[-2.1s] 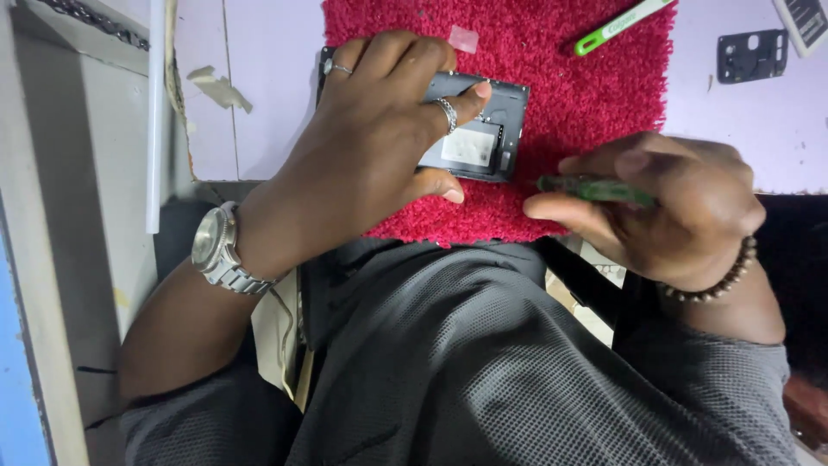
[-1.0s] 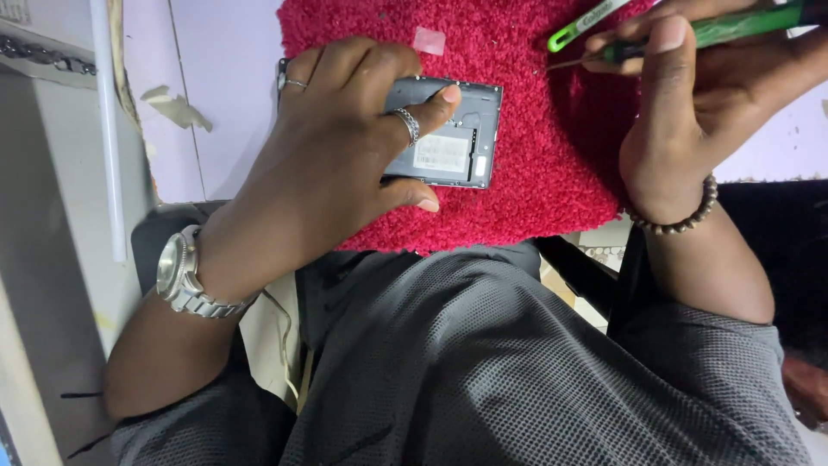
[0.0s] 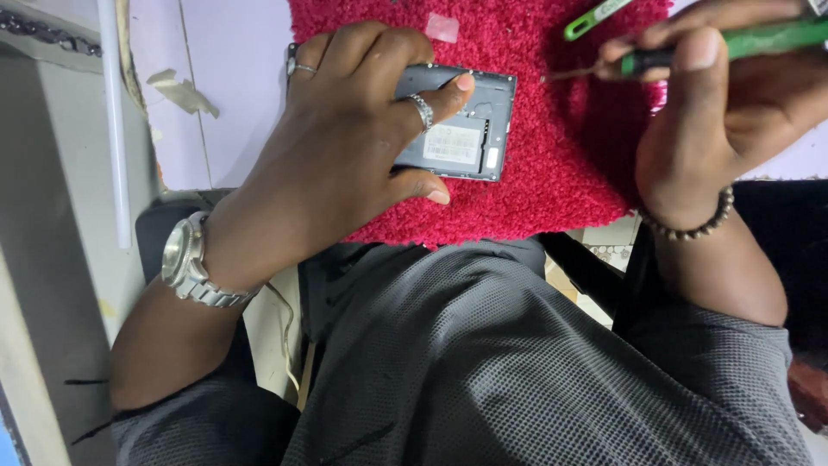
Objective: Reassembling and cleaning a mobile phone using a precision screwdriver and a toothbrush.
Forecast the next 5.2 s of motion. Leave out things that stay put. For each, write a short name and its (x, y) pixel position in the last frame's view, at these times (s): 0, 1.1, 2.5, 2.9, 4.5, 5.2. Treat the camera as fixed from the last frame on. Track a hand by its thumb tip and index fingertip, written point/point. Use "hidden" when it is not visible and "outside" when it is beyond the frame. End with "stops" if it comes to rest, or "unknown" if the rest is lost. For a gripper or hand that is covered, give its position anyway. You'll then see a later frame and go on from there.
green and black precision screwdriver: (712, 50) (647, 112) (608, 169) (579, 221) (573, 168) (541, 180)
left hand: (440, 194)/(459, 85) (496, 154)/(474, 157) (437, 108)/(430, 63) (444, 98)/(405, 105) (370, 58)/(399, 47) (406, 102)/(395, 51)
right hand: (710, 24)/(682, 40) (639, 115)/(741, 52) (589, 158)/(689, 142) (607, 219)/(557, 200) (510, 198)/(535, 167) (505, 226)/(548, 165)

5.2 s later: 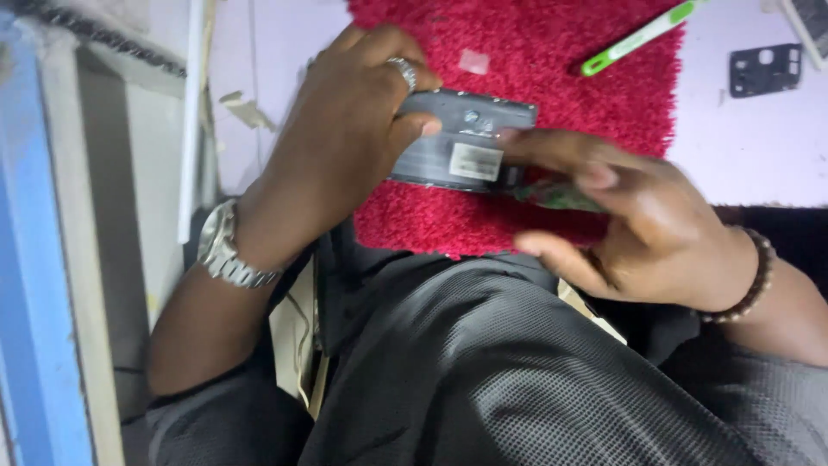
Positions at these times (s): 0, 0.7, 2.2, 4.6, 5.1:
dark grey smartphone: (424, 132) (423, 137) (160, 114) (445, 119) (441, 111)
green and black precision screwdriver: (559, 195) (731, 121) (627, 136) hidden hidden
left hand: (437, 127)/(430, 84) (453, 135)/(431, 68) (222, 117)/(131, 31) (457, 99)/(464, 38) (454, 97)/(462, 31)
right hand: (526, 237)/(565, 181) (709, 135)/(709, 71) (593, 162)/(609, 113) unknown

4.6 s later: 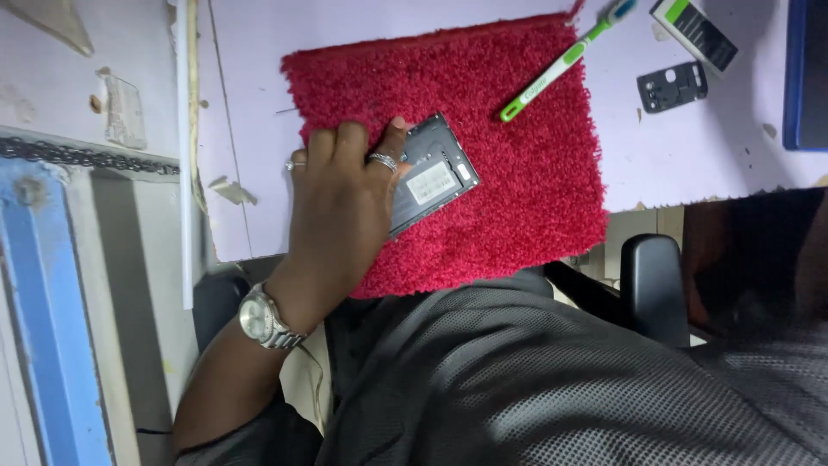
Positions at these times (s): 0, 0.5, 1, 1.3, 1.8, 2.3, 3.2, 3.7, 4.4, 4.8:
green and black precision screwdriver: hidden hidden (756, 215) (698, 109) (675, 134) (676, 153) (648, 201) (643, 178) (627, 213) (626, 221)
small clear container of screws: hidden (544, 175) (517, 198) stops
left hand: (401, 169)/(397, 121) (399, 168)/(394, 117) (492, 246)/(489, 210) (543, 262)/(528, 223) (522, 240)/(518, 213) (517, 226)/(514, 204) (513, 214)/(507, 191) (516, 216)/(510, 193) (528, 253)/(508, 222) (519, 234)/(495, 234)

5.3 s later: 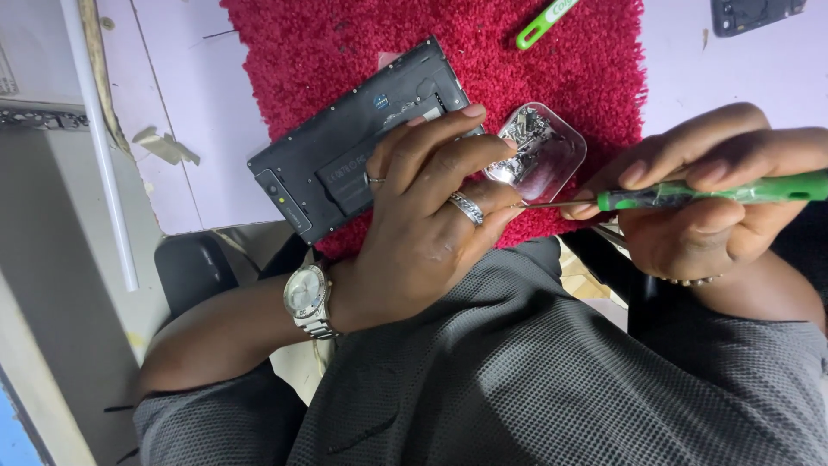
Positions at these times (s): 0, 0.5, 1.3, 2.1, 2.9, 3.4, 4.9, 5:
green and black precision screwdriver: (683, 194) (681, 194) (654, 211) (727, 121) (712, 115) (695, 158) (611, 109) (636, 105)
left hand: (511, 174)/(479, 207) (528, 194)/(509, 198) (492, 160)/(514, 141) (497, 212)/(492, 205) (500, 205)/(478, 234) (517, 226)/(509, 217) (520, 208)/(531, 176) (522, 201)/(530, 175)
right hand: (729, 211)/(719, 171) (720, 213)/(712, 172) (645, 222)/(663, 193) (780, 130)/(759, 106) (749, 122)/(735, 94) (696, 180)/(644, 132) (542, 252)/(536, 166) (558, 251)/(554, 169)

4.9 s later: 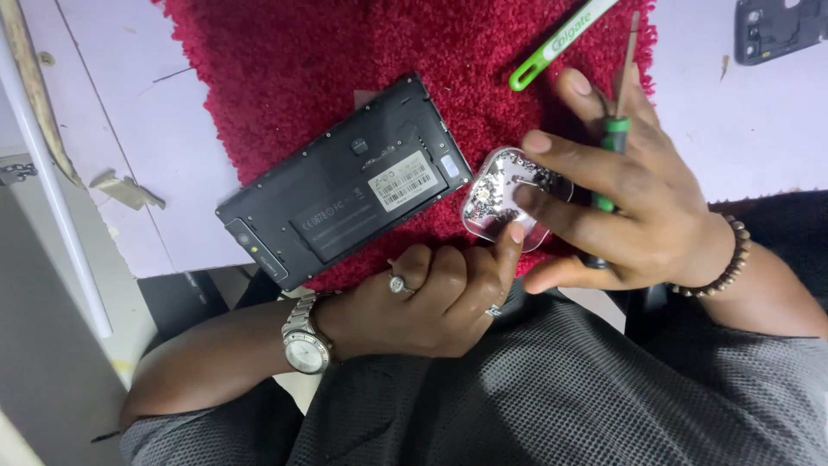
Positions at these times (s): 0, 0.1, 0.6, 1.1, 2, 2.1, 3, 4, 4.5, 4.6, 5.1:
green and black precision screwdriver: (612, 149) (639, 149) (686, 135) (689, 142) (729, 204) (665, 188) (638, 228) (742, 196) (724, 184) (700, 196) (678, 199)
left hand: (506, 258)/(520, 224) (510, 247)/(518, 223) (525, 253)/(503, 207) (532, 253)/(496, 199) (514, 334)/(543, 318) (517, 326)/(535, 309) (513, 322)/(523, 284) (516, 284)/(528, 250) (522, 255)/(527, 240) (524, 226)/(521, 231) (525, 278)/(524, 256)
right hand: (530, 299)/(528, 205) (547, 302)/(546, 210) (562, 234)/(612, 170) (576, 230)/(670, 154) (631, 247)/(607, 205) (572, 289)/(582, 235) (570, 360)/(577, 264) (669, 224)/(618, 209) (741, 218)/(762, 182) (715, 227)/(746, 198) (678, 213)/outside

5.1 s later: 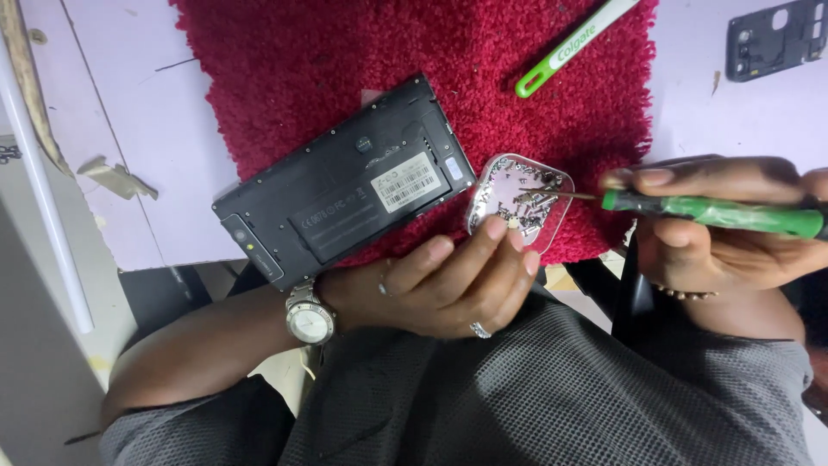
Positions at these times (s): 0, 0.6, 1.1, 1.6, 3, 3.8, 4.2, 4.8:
dark grey smartphone: (343, 183) (343, 183) (343, 183) (343, 183) (343, 183) (343, 183) (343, 183) (356, 163)
green and black precision screwdriver: (679, 208) (671, 197) (668, 198) (666, 194) (664, 261) (663, 256) (673, 241) (563, 221)
left hand: (531, 281)/(534, 259) (522, 248)/(518, 230) (519, 239)/(512, 232) (518, 238)/(512, 232) (489, 226)/(489, 226) (486, 225)/(483, 242) (468, 208)/(474, 193) (298, 238)/(361, 152)
right hand: (677, 222)/(825, 168) (670, 207)/(778, 165) (665, 207)/(766, 162) (660, 206)/(771, 159) (749, 242)/(631, 237) (649, 259)/(620, 224) (681, 254)/(731, 209) (531, 234)/(529, 187)

